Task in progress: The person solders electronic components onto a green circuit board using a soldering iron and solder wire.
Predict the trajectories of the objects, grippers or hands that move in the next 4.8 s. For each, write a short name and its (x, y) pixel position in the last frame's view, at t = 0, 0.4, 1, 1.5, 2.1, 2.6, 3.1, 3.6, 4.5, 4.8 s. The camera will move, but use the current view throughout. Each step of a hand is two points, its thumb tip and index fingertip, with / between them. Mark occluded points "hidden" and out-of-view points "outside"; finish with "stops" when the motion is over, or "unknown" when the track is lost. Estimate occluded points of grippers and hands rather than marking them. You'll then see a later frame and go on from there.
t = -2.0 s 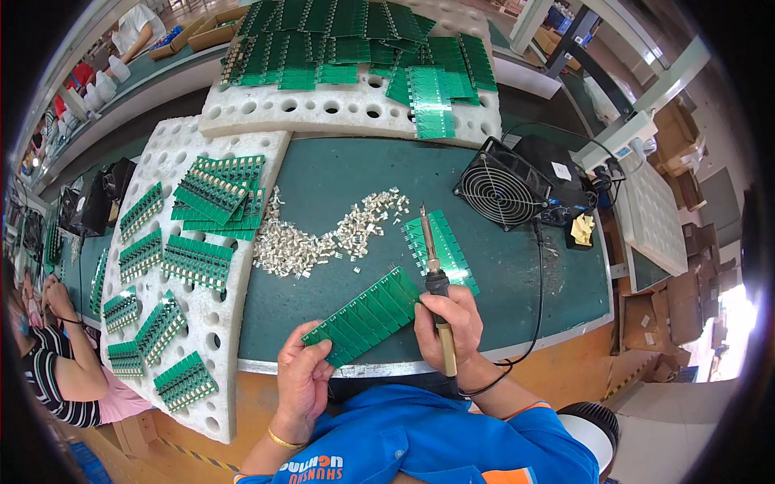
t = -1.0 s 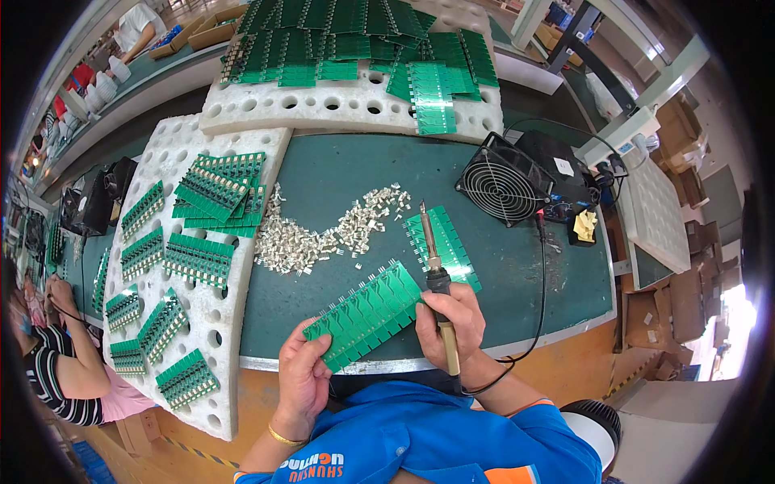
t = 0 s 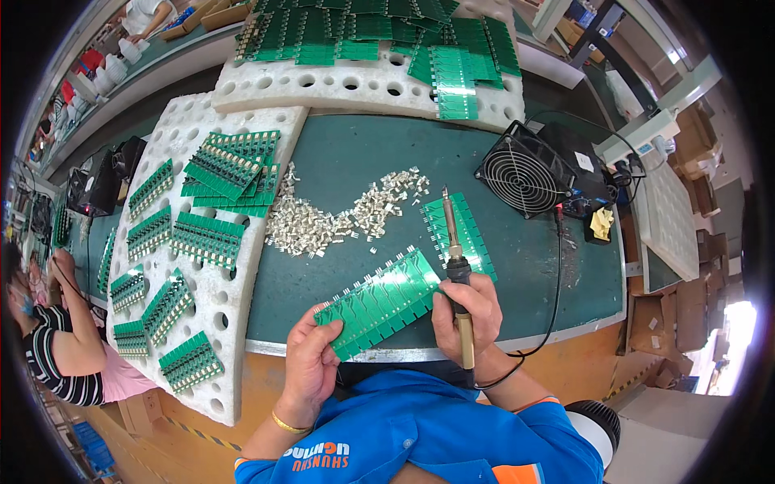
green circuit board panel: (379, 302) (380, 304) (384, 303) (382, 304) (408, 137) outside (406, 8) hidden hidden hidden
soldering iron: (458, 271) (460, 271) (468, 270) (469, 268) (512, 290) (504, 297) (507, 298) (496, 281) (255, 354) (228, 349)
thin solder wire: hidden hidden hidden hidden (368, 298) (358, 159) (333, 157) (275, 266) (222, 424) (218, 422)
left hand: (336, 321)/(340, 306) (337, 320)/(342, 305) (335, 318)/(345, 303) (330, 319)/(343, 301) (368, 180)/(360, 164) (389, 15)/(362, 13) (372, 17)/(366, 17) (392, 242)/(405, 227) (165, 372)/(169, 369) (169, 367)/(173, 365)
right hand: (434, 291)/(448, 282) (435, 292)/(450, 283) (441, 292)/(456, 283) (443, 292)/(459, 281) (488, 306)/(504, 299) (485, 312)/(502, 306) (476, 318)/(494, 307) (468, 309)/(480, 294) (276, 384)/(250, 378) (255, 383)/(224, 372)

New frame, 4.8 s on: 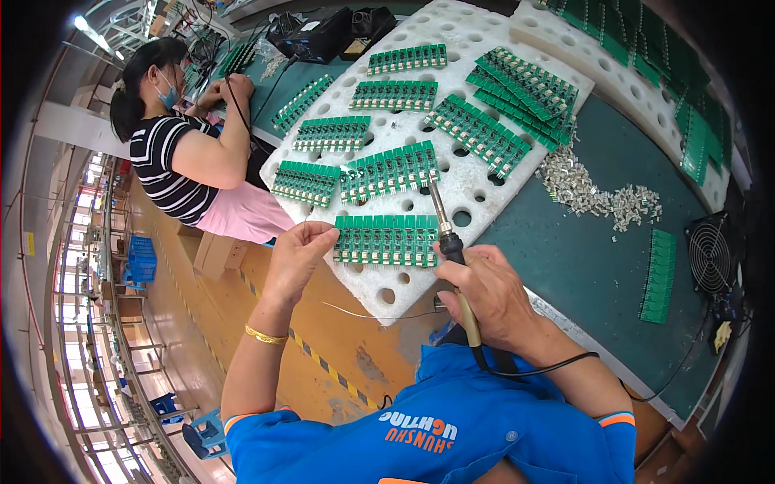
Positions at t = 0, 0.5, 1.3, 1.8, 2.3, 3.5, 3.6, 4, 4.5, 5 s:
green circuit board panel: (386, 240) (382, 240) (582, 276) (613, 301) (601, 296) stops
soldering iron: (452, 247) (483, 232) (618, 298) (635, 329) (618, 327) (617, 327) (617, 327) (632, 329) (607, 327) (646, 307)
thin solder wire: (349, 311) (337, 307) (531, 356) hidden hidden (557, 372) (550, 355) (533, 301) (576, 348) (574, 283)
left hand: (334, 230)/(334, 231) (331, 229)/(327, 234) (540, 312)/(559, 299) (575, 352)/(596, 346) (567, 351)/(583, 344) (561, 354)/(571, 344) (554, 349)/(564, 337) (528, 313)/(527, 306) (566, 350)/(563, 348) (563, 294)/(562, 290)
right hand: (446, 294)/(442, 268) (464, 283)/(469, 256) (563, 337)/(607, 317) (592, 351)/(625, 340) (593, 349)/(612, 336) (593, 346)/(609, 333) (594, 345)/(610, 332) (603, 344)/(620, 335) (577, 349)/(596, 343) (614, 342)/(631, 325)

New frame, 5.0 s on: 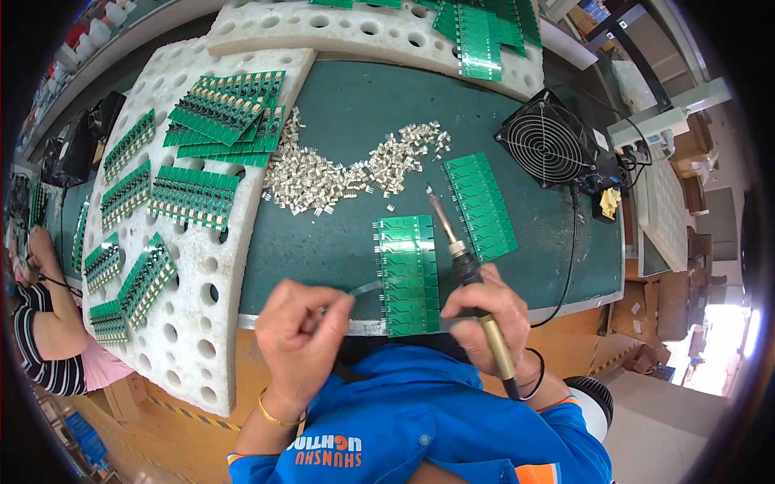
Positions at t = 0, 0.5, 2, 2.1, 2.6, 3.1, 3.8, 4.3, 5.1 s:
soldering iron: (467, 269) (447, 268) (430, 264) (430, 264) (429, 265) (429, 270) (426, 276) (427, 278) (428, 266)
thin solder wire: (361, 289) (348, 237) (356, 237) stops
left hand: (355, 307)/(349, 305) (330, 252)/(325, 253) (338, 251)/(334, 253) (339, 251)/(335, 253) (342, 249)/(338, 251) (342, 251)/(338, 253) (345, 253)/(342, 251) stops
right hand: (444, 328)/(456, 301) (439, 290)/(451, 270) (430, 272)/(436, 261) unknown

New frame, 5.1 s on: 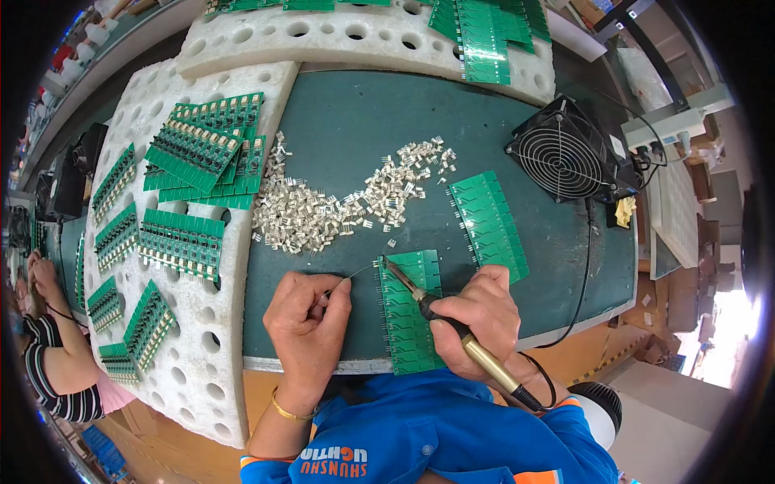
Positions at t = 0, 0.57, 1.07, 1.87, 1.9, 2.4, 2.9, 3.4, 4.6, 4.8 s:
soldering iron: (431, 307) (434, 308) (442, 312) (436, 321) (436, 321) (436, 320) (436, 324) (435, 327) (437, 332) (442, 321)
thin solder wire: (358, 272) (360, 271) (356, 277) (360, 283) stops
left hand: (342, 286)/(339, 286) (344, 285)/(341, 285) (338, 291)/(334, 294) (344, 295)/(342, 297) (345, 295)/(343, 297) (349, 294)/(345, 298) stops
right hand: (429, 317)/(438, 307) (436, 316)/(442, 307) (443, 321)/(451, 312) (435, 331)/(444, 321) (435, 331)/(444, 321) (435, 329)/(444, 318) (433, 334)/(444, 322) (427, 344)/(441, 328) (424, 353)/(439, 335) (437, 334)/(450, 318)

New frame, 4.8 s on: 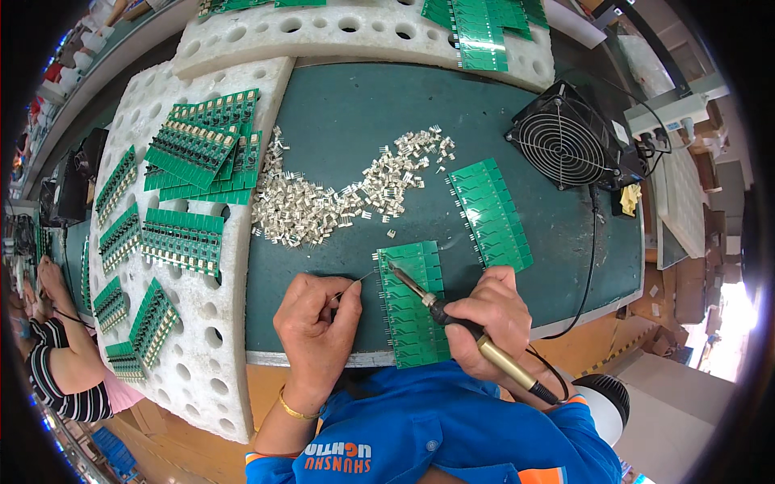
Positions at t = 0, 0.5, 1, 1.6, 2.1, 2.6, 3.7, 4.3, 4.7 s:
right hand: (438, 325)/(451, 309) (445, 315)/(452, 298) (455, 313)/(462, 303) (452, 306)/(459, 294) (447, 309)/(457, 296) (448, 313)/(455, 298) (444, 344)/(454, 316) (442, 348)/(450, 319) (432, 349)/(445, 325)

